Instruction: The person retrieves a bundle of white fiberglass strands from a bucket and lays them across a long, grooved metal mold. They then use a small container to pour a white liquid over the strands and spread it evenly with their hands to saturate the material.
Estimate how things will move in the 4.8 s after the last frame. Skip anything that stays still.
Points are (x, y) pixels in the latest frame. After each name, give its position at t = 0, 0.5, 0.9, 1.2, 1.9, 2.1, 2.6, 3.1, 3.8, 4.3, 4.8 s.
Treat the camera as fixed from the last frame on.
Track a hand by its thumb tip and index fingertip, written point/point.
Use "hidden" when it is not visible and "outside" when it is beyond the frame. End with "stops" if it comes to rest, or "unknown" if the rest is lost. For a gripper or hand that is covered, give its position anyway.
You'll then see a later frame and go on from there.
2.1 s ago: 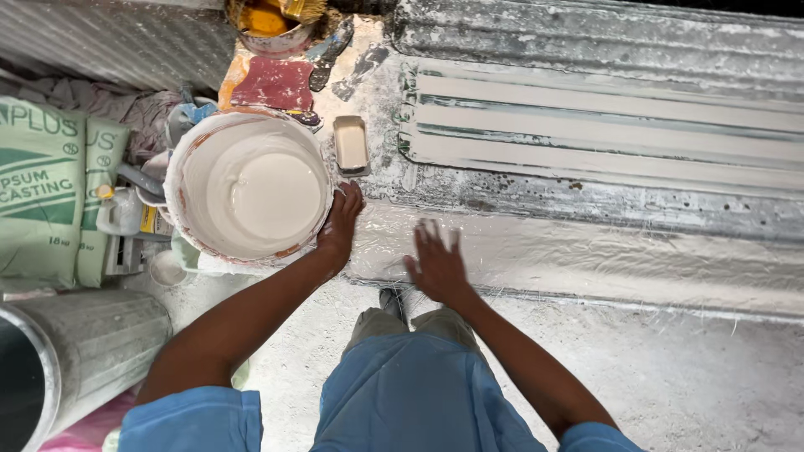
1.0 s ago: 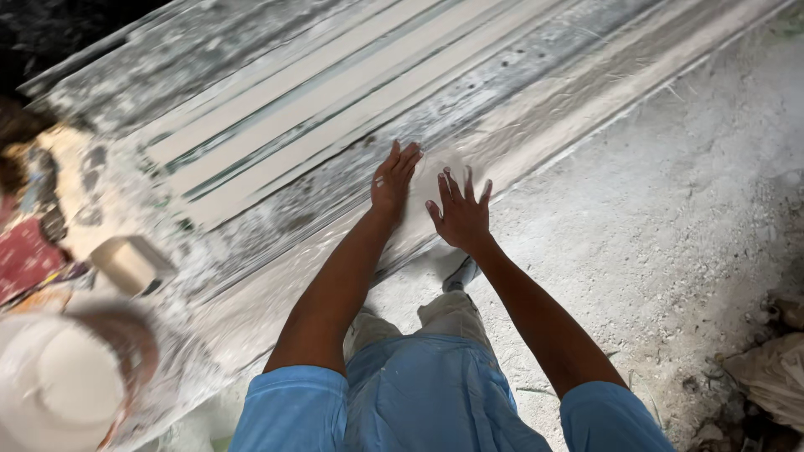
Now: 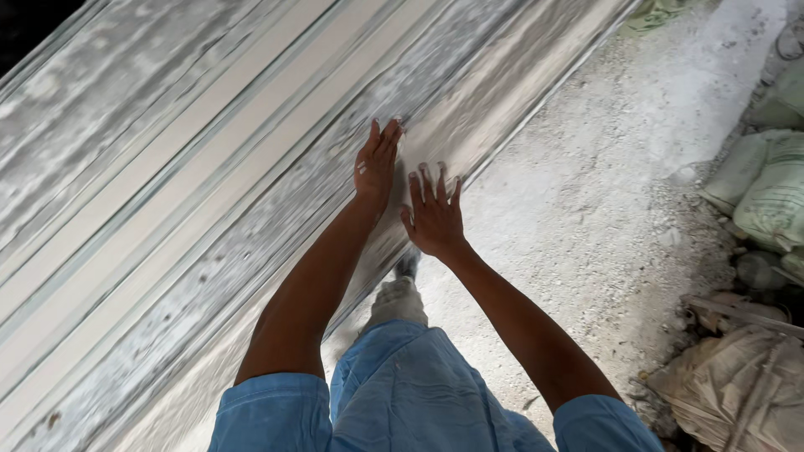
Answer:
left hand: (370, 181)/(397, 142) (484, 61)/(515, 24) outside outside outside outside outside outside outside outside outside
right hand: (402, 209)/(416, 174) (517, 93)/(528, 60) (618, 8)/outside outside outside outside outside outside outside outside outside

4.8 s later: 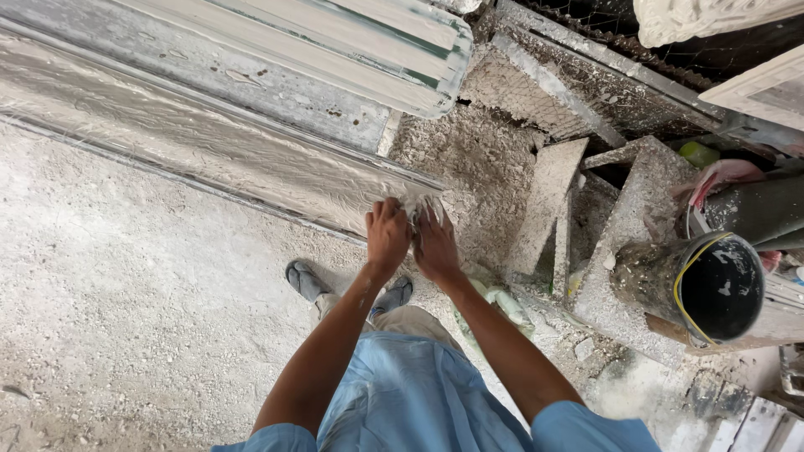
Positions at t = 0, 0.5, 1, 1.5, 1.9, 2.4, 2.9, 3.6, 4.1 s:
left hand: (406, 216)/(402, 223) (415, 240)/(405, 221) (360, 262)/(365, 250) (329, 250)/(323, 234) (268, 221)/(257, 213) (143, 173)/(125, 160) outside outside outside
right hand: (419, 229)/(424, 205) (426, 225)/(429, 213) (407, 253)/(411, 213) (351, 229)/(342, 193) (264, 194)/(244, 164) (148, 153)/(120, 125) outside outside outside

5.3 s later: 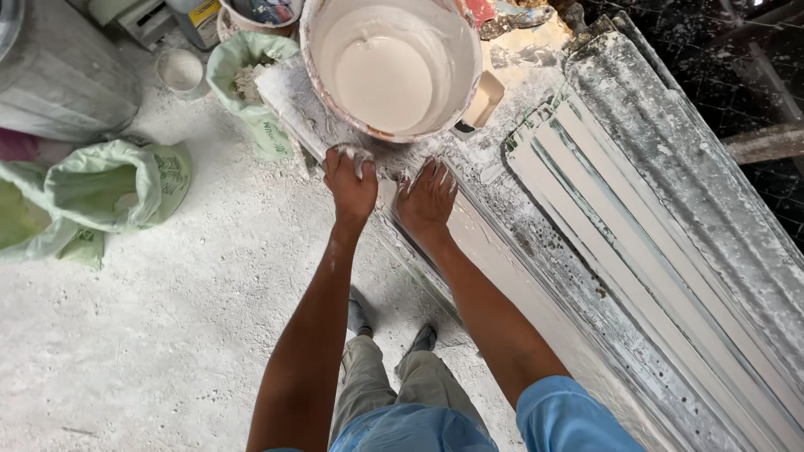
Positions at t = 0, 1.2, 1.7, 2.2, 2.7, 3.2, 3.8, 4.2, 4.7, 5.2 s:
left hand: (367, 163)/(361, 154) outside outside outside outside outside outside outside outside outside
right hand: (402, 181)/(435, 158) (630, 423)/(649, 403) outside outside outside outside outside outside outside (587, 424)/(598, 401)

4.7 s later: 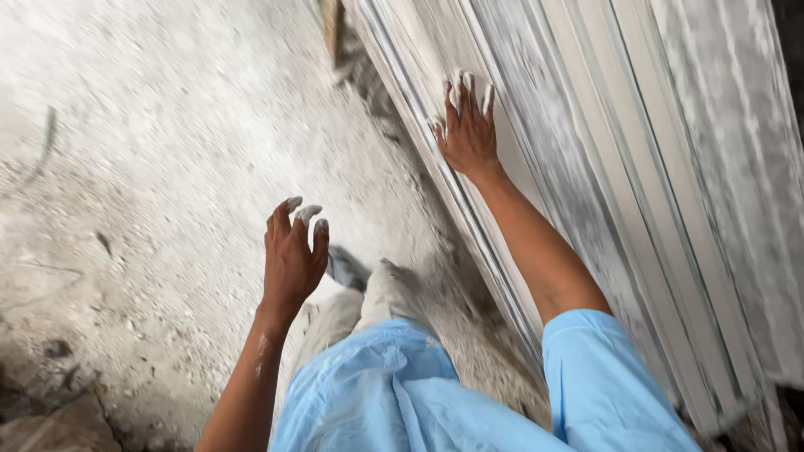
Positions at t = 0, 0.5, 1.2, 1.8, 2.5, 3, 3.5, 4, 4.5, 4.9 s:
left hand: (324, 226)/(317, 207) outside outside outside outside outside outside (368, 199)/(361, 169) (478, 354)/(477, 334) outside/(563, 448)
right hand: (434, 124)/(448, 80) outside outside outside outside outside outside (516, 184)/(521, 152) (578, 324)/(583, 299) (616, 417)/(624, 392)

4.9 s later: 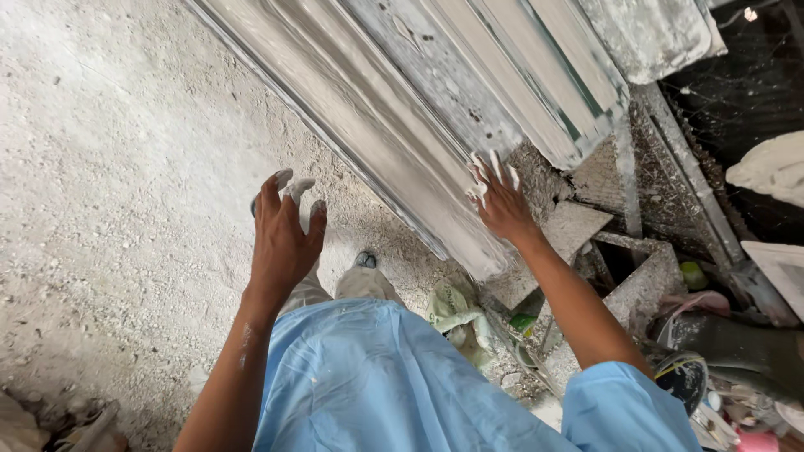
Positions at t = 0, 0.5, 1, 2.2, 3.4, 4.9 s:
left hand: (319, 207)/(308, 178) (346, 249)/(333, 221) (318, 242)/(301, 217) outside outside outside
right hand: (475, 195)/(474, 160) (514, 240)/(517, 207) (434, 225)/(449, 183) outside unknown

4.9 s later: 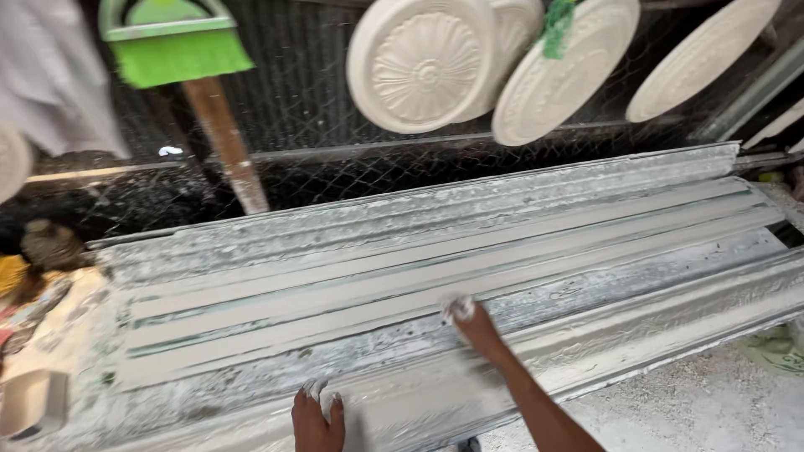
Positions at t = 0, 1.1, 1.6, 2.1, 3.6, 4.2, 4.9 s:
green string loop: hidden (557, 25) (547, 91) (374, 423) outside outside outside
left hand: (335, 400)/(321, 382) (437, 354)/(425, 344) (459, 355)/(442, 341) (381, 416)/(378, 413) outside outside outside
right hand: (452, 312)/(452, 300) (563, 46)/(568, 39) (548, 99)/(556, 80) (389, 412)/(381, 400) outside outside outside/(139, 442)

